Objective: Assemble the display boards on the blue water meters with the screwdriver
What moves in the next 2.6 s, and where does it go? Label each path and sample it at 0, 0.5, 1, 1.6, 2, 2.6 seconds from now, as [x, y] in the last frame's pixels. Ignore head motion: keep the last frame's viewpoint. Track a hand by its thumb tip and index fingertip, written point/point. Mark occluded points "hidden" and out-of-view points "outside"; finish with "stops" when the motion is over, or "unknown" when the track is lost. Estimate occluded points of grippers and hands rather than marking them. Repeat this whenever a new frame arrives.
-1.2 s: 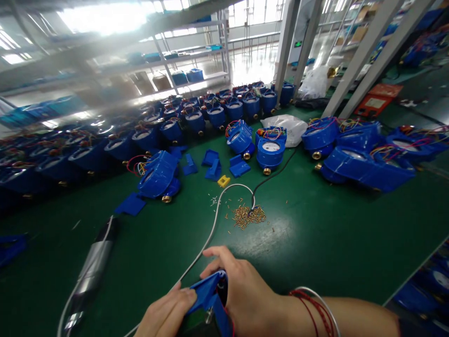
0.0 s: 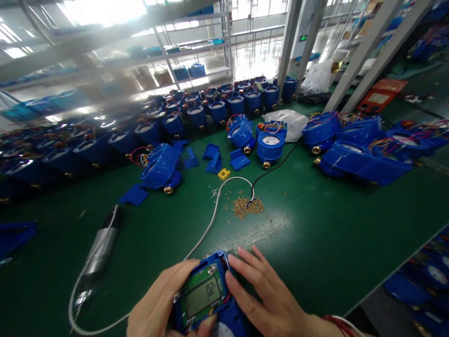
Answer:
blue water meter with display board: [208, 307] [208, 311] [210, 306] [206, 318] [206, 324] [208, 328]
left hand: [208, 306]/[195, 269] [207, 306]/[195, 270] [213, 303]/[204, 262] [175, 322]/[198, 258] [200, 319]/[197, 260] [203, 326]/[206, 263]
right hand: [241, 313]/[229, 281] outside/[225, 279] [238, 311]/[227, 277] [221, 321]/[207, 257] stops

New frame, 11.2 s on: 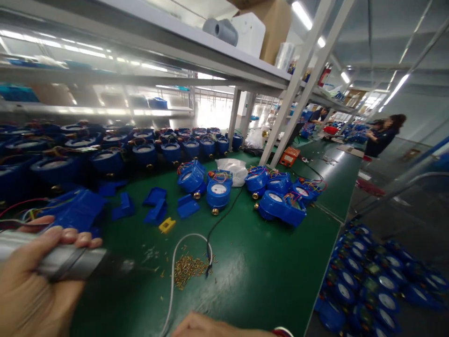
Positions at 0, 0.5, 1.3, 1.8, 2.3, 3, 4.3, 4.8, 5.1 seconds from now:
silver electric screwdriver with grey cord: hidden hidden [87, 239] [88, 282] [57, 300] [67, 292] hidden hidden hidden
black power cable: [221, 218] [223, 217] [228, 213] [227, 211] [229, 212] [241, 218] [295, 191] stops

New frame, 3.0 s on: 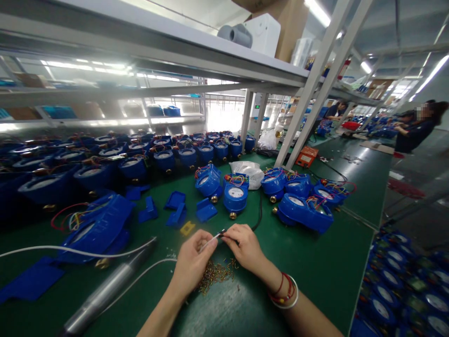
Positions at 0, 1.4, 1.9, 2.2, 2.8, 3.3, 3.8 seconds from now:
black power cable: [257, 221] [314, 193] stops
right hand: [222, 240]/[217, 239] [234, 264]/[233, 246] outside/[322, 318] [380, 281]/[365, 270] [343, 172]/[340, 173] [312, 153]/[313, 150] [310, 154]/[309, 151]

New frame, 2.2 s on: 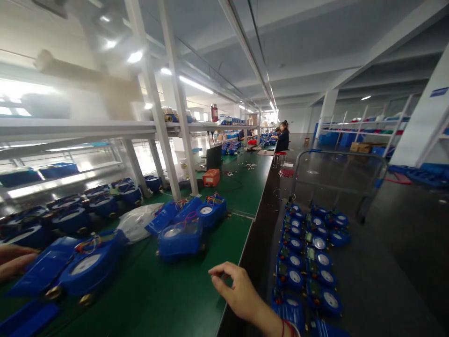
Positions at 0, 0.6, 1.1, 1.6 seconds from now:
right hand: [213, 278]/[208, 274] [225, 183]/[225, 184] [210, 174]/[213, 170] [209, 175]/[211, 172]

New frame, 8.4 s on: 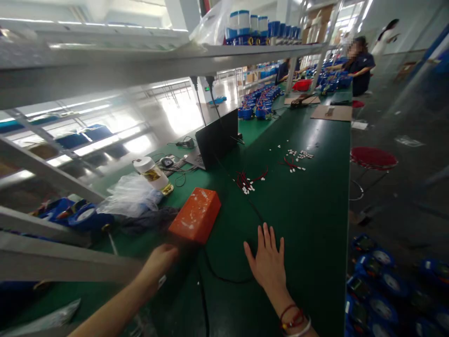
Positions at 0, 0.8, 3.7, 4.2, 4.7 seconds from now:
left hand: [186, 246]/[183, 249] [203, 249]/[199, 243] unknown
right hand: [246, 243]/[260, 227] [175, 230]/[185, 209] unknown

